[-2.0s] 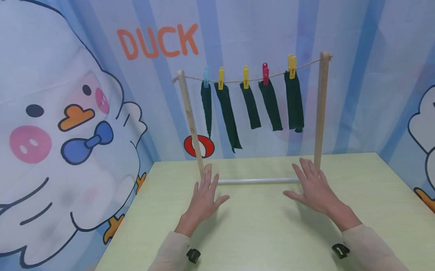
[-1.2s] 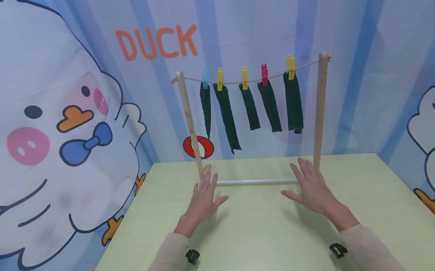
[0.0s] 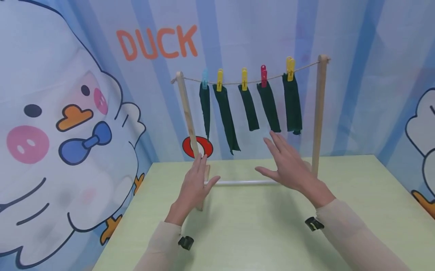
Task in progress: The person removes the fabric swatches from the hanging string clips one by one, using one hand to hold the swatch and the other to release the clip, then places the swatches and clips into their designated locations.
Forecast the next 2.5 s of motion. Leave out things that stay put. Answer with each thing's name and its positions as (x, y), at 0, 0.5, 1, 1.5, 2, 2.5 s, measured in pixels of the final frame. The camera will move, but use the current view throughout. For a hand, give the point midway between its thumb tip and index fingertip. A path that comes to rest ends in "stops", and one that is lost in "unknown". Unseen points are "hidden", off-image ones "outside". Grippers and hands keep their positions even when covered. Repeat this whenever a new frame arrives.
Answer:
left hand: (213, 164) (209, 157) (209, 151) (213, 149) (210, 140) (209, 133)
right hand: (257, 153) (244, 140) (235, 126) (229, 101) (219, 82) (210, 70)

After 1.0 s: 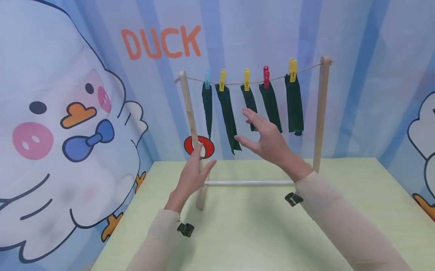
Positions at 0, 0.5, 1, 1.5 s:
left hand: (210, 151) (215, 148) (212, 139) (211, 132)
right hand: (237, 126) (231, 101) (222, 82) (213, 70)

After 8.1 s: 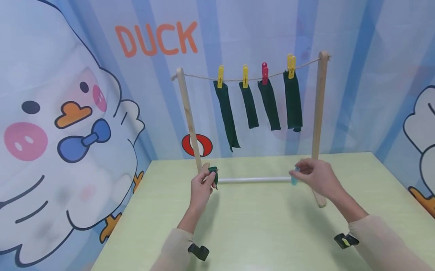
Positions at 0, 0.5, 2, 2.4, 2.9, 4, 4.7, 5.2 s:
dark green fabric strip: (214, 175) (213, 187) (213, 194) (213, 202) (213, 209) (210, 215) stops
light blue clothespin: (295, 177) (308, 218) (312, 226) stops
left hand: (215, 168) (214, 182) (213, 190) (212, 197) (208, 209) (206, 215) (206, 203) (206, 183)
right hand: (286, 168) (294, 203) (298, 211) (298, 210) (298, 211) (298, 211) (296, 193) (284, 170)

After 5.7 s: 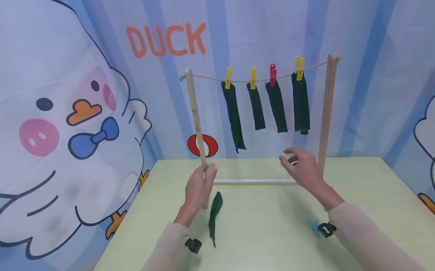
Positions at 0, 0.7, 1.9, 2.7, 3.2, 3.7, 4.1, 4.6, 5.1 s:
left hand: (213, 165) (223, 156) (226, 136) (232, 132) (232, 131) (236, 132) (240, 135) (239, 134) (237, 132)
right hand: (277, 154) (258, 133) (233, 93) (227, 80) stops

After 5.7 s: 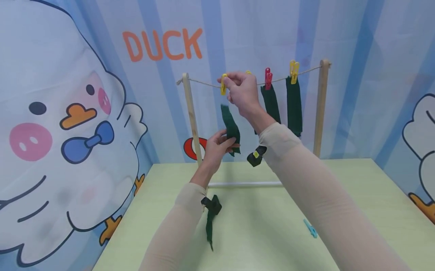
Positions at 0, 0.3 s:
long dark green fabric strip: (231, 129) (233, 138)

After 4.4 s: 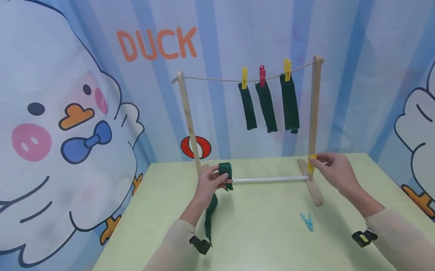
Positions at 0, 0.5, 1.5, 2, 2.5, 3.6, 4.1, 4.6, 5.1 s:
long dark green fabric strip: (226, 174) (227, 180) (226, 188) (226, 190) (225, 194) (227, 212) (224, 217) (223, 220) (221, 221)
yellow clothespin: (312, 164) (318, 202) (323, 221) stops
left hand: (225, 166) (227, 172) (225, 180) (224, 182) (222, 184) (226, 205) (221, 211) (218, 216) (217, 217)
right hand: (304, 157) (307, 189) (311, 210) stops

